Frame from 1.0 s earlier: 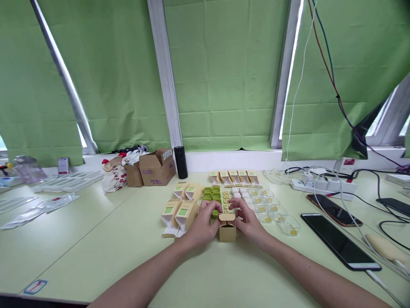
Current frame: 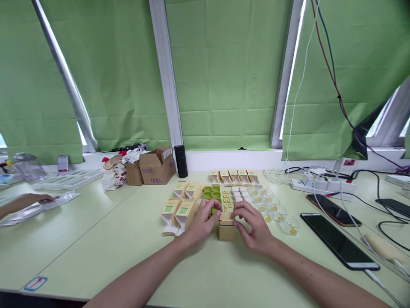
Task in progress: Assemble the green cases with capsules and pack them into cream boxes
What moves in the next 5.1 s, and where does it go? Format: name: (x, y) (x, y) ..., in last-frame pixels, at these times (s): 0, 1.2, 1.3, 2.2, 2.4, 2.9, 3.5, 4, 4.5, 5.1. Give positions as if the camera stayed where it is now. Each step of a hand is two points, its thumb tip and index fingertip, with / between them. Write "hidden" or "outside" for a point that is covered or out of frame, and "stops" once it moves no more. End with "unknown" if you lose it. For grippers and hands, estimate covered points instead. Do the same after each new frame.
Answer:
cream cardboard box: (227, 228) (227, 228) (227, 228) (226, 228) (227, 228) (228, 228) (229, 226) (230, 225) (231, 225) (207, 165)
left hand: (221, 210)/(221, 213) (223, 216)/(221, 214) (223, 217)/(222, 214) (223, 221)/(222, 214) (223, 219)/(222, 214) (220, 213)/(222, 209) (217, 214)/(222, 211) (225, 221)/(229, 208) (229, 231)/(236, 219) (206, 170)/(209, 160)
right hand: (237, 221)/(231, 220) (237, 225)/(233, 228) (237, 225)/(233, 228) (238, 229)/(237, 231) (239, 229)/(236, 229) (239, 229)/(234, 218) (243, 218)/(231, 208) (247, 220)/(235, 208) (248, 219)/(236, 205) (245, 217)/(235, 204)

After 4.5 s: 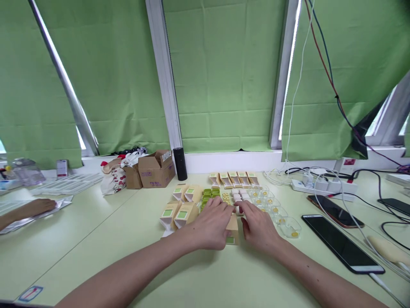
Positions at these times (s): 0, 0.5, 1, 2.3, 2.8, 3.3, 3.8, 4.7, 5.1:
cream cardboard box: (231, 229) (206, 168) hidden hidden hidden (204, 176) stops
green plastic case: hidden (205, 226) (205, 226) (205, 226) (205, 226) (205, 226) (206, 227) (220, 225) (224, 218)
left hand: (229, 235)/(235, 223) (205, 172)/(208, 163) unknown
right hand: (248, 223)/(235, 208) (245, 220)/(235, 207) (243, 222)/(233, 209) (240, 224)/(231, 211) (237, 230)/(233, 230) (228, 236)/(229, 237) (228, 235)/(226, 234) (228, 234)/(222, 219) (230, 226)/(225, 214)

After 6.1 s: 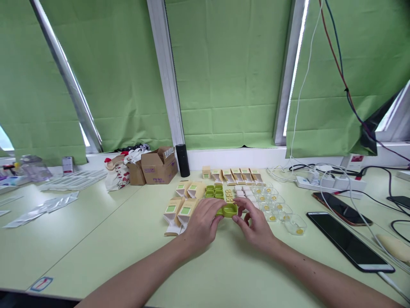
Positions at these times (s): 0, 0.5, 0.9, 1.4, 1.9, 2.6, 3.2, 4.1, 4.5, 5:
green plastic case: (230, 210) (226, 206) (228, 210) (229, 211) (227, 213) (221, 204) (221, 204) (226, 208) stops
left hand: (220, 215)/(228, 205) (220, 210)/(224, 201) (225, 211)/(227, 207) (220, 215)/(230, 202) (220, 217)/(231, 207) (221, 212)/(221, 196) (221, 213)/(220, 197) (225, 218)/(223, 201) stops
right hand: (234, 216)/(233, 202) (234, 217)/(233, 201) (234, 218)/(231, 203) (233, 218)/(231, 206) (235, 215)/(230, 206) (234, 224)/(230, 223) (238, 220)/(229, 219) (238, 206)/(235, 209) (238, 205)/(236, 208) (236, 212)/(234, 210)

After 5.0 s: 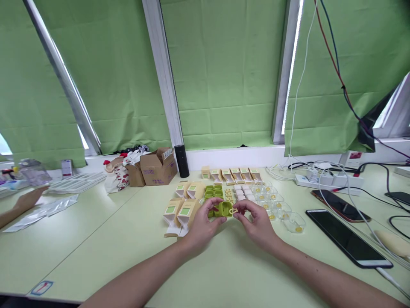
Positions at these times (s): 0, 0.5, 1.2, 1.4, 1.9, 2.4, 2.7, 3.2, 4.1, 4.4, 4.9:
green plastic case: (226, 209) (227, 213) (227, 215) (227, 215) (228, 215) (231, 210) (232, 203) (232, 208) (234, 208) (235, 205) (233, 209)
small yellow ring pin: (233, 211) (232, 212) (231, 215) (231, 215) (232, 215) (229, 205) (227, 200) (226, 207) (227, 208) (229, 205) hidden
left hand: (226, 218)/(223, 202) (227, 223)/(227, 205) (228, 224)/(229, 208) (229, 225)/(229, 208) (228, 225)/(230, 208) (232, 219)/(229, 202) (228, 198)/(226, 196) (231, 208)/(229, 209) (229, 205)/(225, 210) (223, 205)/(222, 200) (230, 216)/(232, 202)
right hand: (235, 212)/(233, 210) (235, 212)/(229, 212) (234, 213)/(230, 218) (233, 214)/(230, 218) (234, 215)/(228, 216) (235, 218)/(229, 201) (239, 210)/(235, 197) (240, 215)/(233, 201) (241, 215)/(235, 201) (242, 214)/(235, 199) (239, 216)/(232, 205)

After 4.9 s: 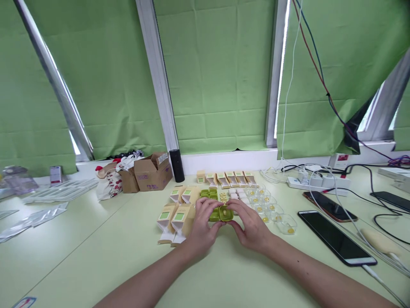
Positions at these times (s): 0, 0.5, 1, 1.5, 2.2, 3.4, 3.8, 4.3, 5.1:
green plastic case: (225, 213) (225, 213) (224, 214) (224, 213) (224, 213) (224, 214) (225, 211) (224, 212) (216, 206)
left hand: (223, 219)/(225, 206) (221, 219)/(223, 205) (221, 220)/(224, 206) (221, 220)/(224, 205) (222, 219)/(224, 205) (221, 208)/(219, 214) (219, 213)/(219, 204) (227, 222)/(226, 205) (222, 217)/(214, 200)
right hand: (232, 219)/(224, 209) (231, 219)/(223, 214) (232, 219)/(222, 215) (231, 219)/(223, 216) (232, 218)/(223, 215) (233, 218)/(224, 204) (231, 217)/(226, 203) (231, 219)/(225, 203) (252, 221)/(249, 214)

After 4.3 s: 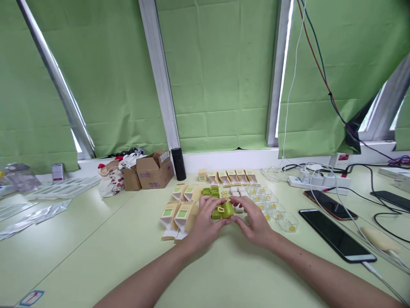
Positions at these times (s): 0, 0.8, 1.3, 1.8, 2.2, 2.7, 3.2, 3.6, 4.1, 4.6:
green plastic case: (227, 210) (220, 204) (217, 202) (217, 203) (219, 205) (219, 206) (219, 206) (219, 207) (222, 208) (225, 210)
white capsule: hidden (250, 216) (236, 210) (235, 206) (235, 207) (235, 208) (234, 207) (232, 206) (231, 208) (232, 209)
left hand: (230, 219)/(229, 203) (226, 214)/(217, 197) (223, 212)/(215, 196) (222, 213)/(216, 197) (223, 215)/(220, 199) (222, 216)/(221, 199) (221, 216)/(221, 200) (221, 215)/(220, 200) (224, 217)/(224, 202) (225, 220)/(226, 204)
right hand: (234, 216)/(229, 200) (254, 218)/(251, 212) (237, 213)/(237, 212) (236, 208)/(234, 206) (233, 216)/(236, 205) (233, 216)/(233, 205) (230, 210)/(231, 206) (232, 213)/(229, 204) (230, 209)/(227, 208) (230, 209)/(228, 214)

